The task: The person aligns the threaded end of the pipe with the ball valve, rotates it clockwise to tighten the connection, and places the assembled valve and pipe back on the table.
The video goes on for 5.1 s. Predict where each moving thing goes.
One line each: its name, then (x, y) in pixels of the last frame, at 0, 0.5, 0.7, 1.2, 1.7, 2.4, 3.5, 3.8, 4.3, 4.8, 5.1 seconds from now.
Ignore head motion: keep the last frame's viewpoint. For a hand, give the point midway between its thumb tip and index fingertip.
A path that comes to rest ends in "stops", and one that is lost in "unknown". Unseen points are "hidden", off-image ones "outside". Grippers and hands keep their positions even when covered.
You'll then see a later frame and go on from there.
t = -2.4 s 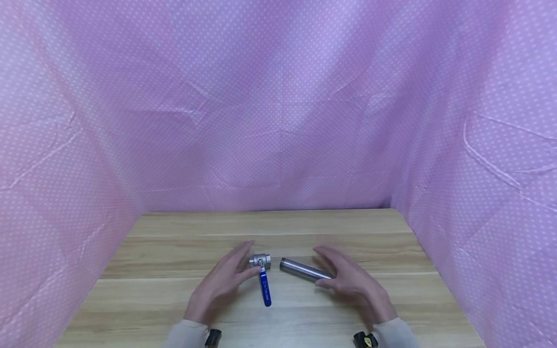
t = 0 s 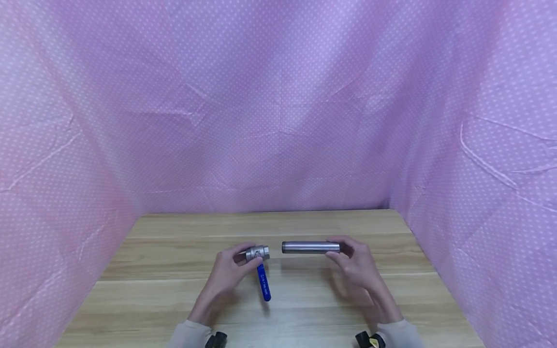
right hand: (326, 250) (332, 247) (331, 249) (329, 251) (329, 251) (330, 246) (334, 246) (335, 246) stops

